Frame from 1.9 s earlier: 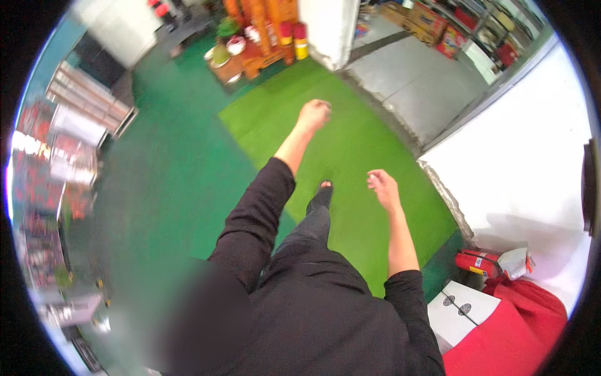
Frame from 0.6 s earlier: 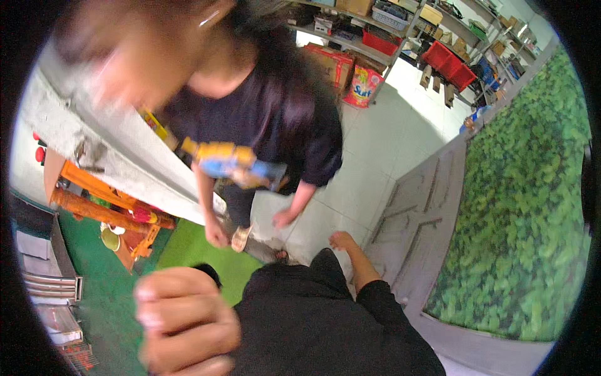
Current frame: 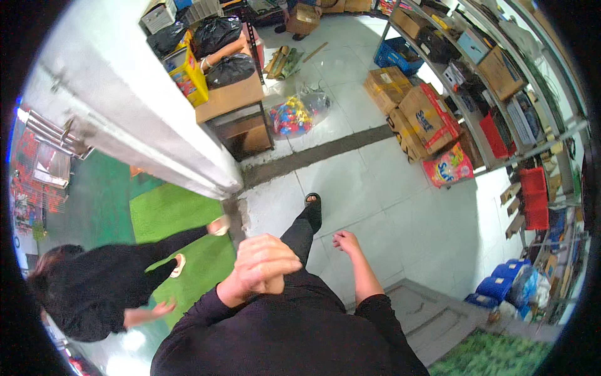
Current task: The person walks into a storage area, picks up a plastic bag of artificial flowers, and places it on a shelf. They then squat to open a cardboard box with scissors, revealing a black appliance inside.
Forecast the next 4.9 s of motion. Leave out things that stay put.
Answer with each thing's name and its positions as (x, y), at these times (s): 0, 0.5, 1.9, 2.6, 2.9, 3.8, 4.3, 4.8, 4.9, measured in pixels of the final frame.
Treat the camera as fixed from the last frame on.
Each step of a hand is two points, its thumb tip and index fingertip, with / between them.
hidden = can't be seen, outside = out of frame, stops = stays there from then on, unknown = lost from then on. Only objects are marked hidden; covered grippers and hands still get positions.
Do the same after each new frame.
left hand: (283, 255)/(293, 259) (354, 49)/(364, 43) outside (342, 51)/(340, 52) (308, 42)/(306, 44) (314, 53)/(313, 56) (322, 36)/(322, 38) (327, 30)/(327, 31) (329, 28)/(329, 30)
right hand: (332, 232)/(332, 233) (411, 177)/(408, 179) (360, 21)/(360, 23) (329, 19)/(329, 20) (319, 16)/(320, 17) (322, 12)/(323, 13) (333, 9)/(334, 10) stops

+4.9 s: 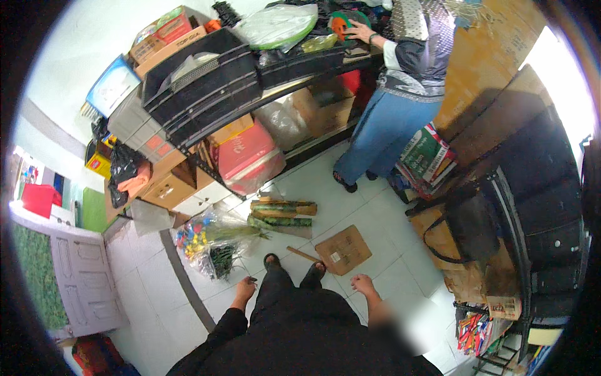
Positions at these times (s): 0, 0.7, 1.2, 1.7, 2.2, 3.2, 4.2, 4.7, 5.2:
left hand: (252, 284)/(255, 282) (234, 270)/(236, 266) (235, 280)/(238, 279) (234, 278)/(238, 277) (229, 271)/(230, 272) (272, 277)/(273, 274) (268, 332)/(268, 329) (262, 343)/(263, 341) (234, 302)/(235, 300)
right hand: (352, 280)/(352, 281) (334, 277)/(336, 278) (330, 284)/(332, 285) (324, 280)/(325, 281) (319, 287)/(321, 289) (371, 274)/(370, 275) (328, 299)/(329, 298) (298, 271)/(299, 272) (261, 254)/(263, 254)

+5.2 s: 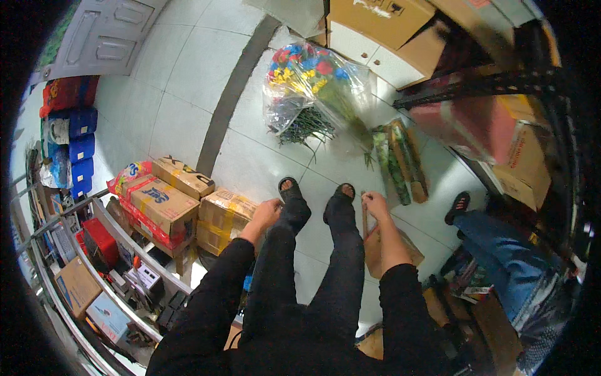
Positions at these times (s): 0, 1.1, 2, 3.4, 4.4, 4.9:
clear plastic bag of artificial flowers: (315, 96) (317, 99) (311, 121) (314, 125) (359, 68) (344, 62)
left hand: (278, 206)/(279, 204) (278, 140)/(280, 133) (262, 89)/(260, 82) (254, 105)/(259, 94) (320, 27)/(326, 28) (291, 40)/(299, 38)
right hand: (363, 198)/(363, 197) (349, 162)/(352, 160) (374, 172)/(377, 168) (410, 143)/(411, 140) (412, 110)/(426, 110) (398, 84)/(405, 82)

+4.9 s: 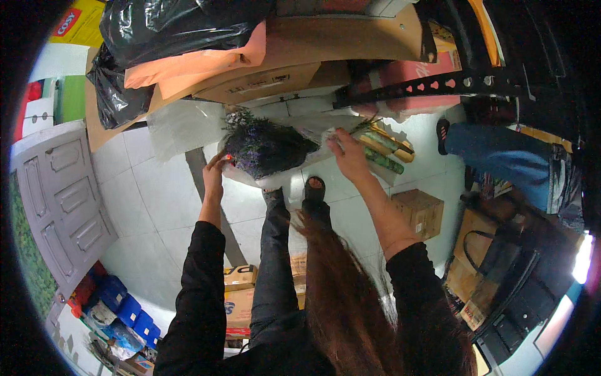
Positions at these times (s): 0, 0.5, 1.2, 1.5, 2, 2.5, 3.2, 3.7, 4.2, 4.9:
clear plastic bag of artificial flowers: (277, 148) (274, 139) (281, 130) (282, 127) (287, 121) stops
left hand: (224, 161)/(227, 151) (228, 157)/(231, 147) (233, 131)/(235, 122) (233, 141)/(227, 127) (221, 210)/(216, 195) (266, 183)/(268, 172) (377, 242)/(376, 230) (451, 253)/(452, 244) (468, 267)/(466, 264) (434, 313)/(434, 310)
right hand: (334, 141)/(337, 130) (329, 108)/(330, 100) (345, 98)/(350, 88) (351, 140)/(364, 123) outside unknown

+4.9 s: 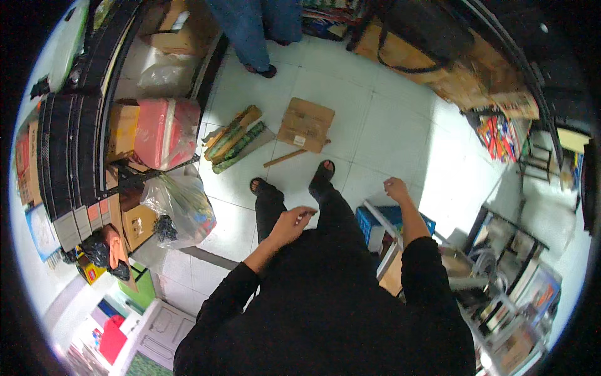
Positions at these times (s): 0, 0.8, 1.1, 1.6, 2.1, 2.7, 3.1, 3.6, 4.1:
small brown cardboard box: (305, 125) (306, 126) (309, 125) (316, 123) stops
wooden stick: (285, 158) (285, 158) (294, 155) (278, 177) (254, 157) (266, 161) stops
green leaf-print rolls with torn brown paper: (236, 139) (236, 139) (236, 139) (236, 139) (236, 139) (236, 140) (235, 137) (240, 139) (231, 157)
left hand: (307, 216)/(312, 211) (263, 160)/(263, 156) (271, 168)/(272, 163) (254, 185)/(257, 179) (225, 170)/(226, 166) (239, 147)/(238, 141) (229, 137)/(226, 132) (236, 142)/(231, 136) (231, 166)/(224, 161)
right hand: (383, 184)/(383, 183) (324, 132)/(332, 136) (331, 127)/(338, 129) (340, 114)/(348, 116) (344, 112)/(352, 111) stops

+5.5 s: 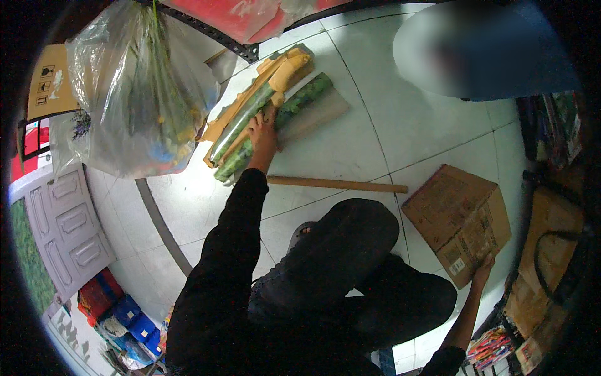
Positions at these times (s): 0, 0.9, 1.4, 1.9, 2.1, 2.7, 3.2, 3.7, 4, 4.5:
small brown cardboard box: (457, 223) (461, 215) (462, 220) (460, 222) (460, 225) (456, 223) (456, 221) (455, 225) (452, 221) (392, 131)
wooden stick: (336, 184) (336, 184) (336, 184) (336, 184) (336, 184) (341, 182) (256, 111) (255, 105) (253, 103) (256, 108)
green leaf-print rolls with torn brown paper: (267, 115) (264, 119) (258, 110) (258, 115) (261, 109) (259, 112) (259, 112) (263, 105) (262, 102) (261, 107)
left hand: (280, 135)/(272, 112) (283, 141)/(276, 120) (262, 125)/(256, 104) (275, 129)/(265, 107) (270, 119)/(267, 96) (327, 187)/(336, 169) (249, 132)/(245, 117) (259, 134)/(244, 112) (257, 134)/(246, 112) (254, 136)/(243, 113)
right hand: (490, 254)/(491, 252) (493, 254)/(495, 251) (490, 256)/(494, 253) (491, 256)/(493, 254) (482, 260)/(492, 255) (487, 257)/(490, 255) (492, 254)/(491, 252) (490, 257)/(483, 249) (477, 257)/(470, 246) (438, 148)/(426, 149)

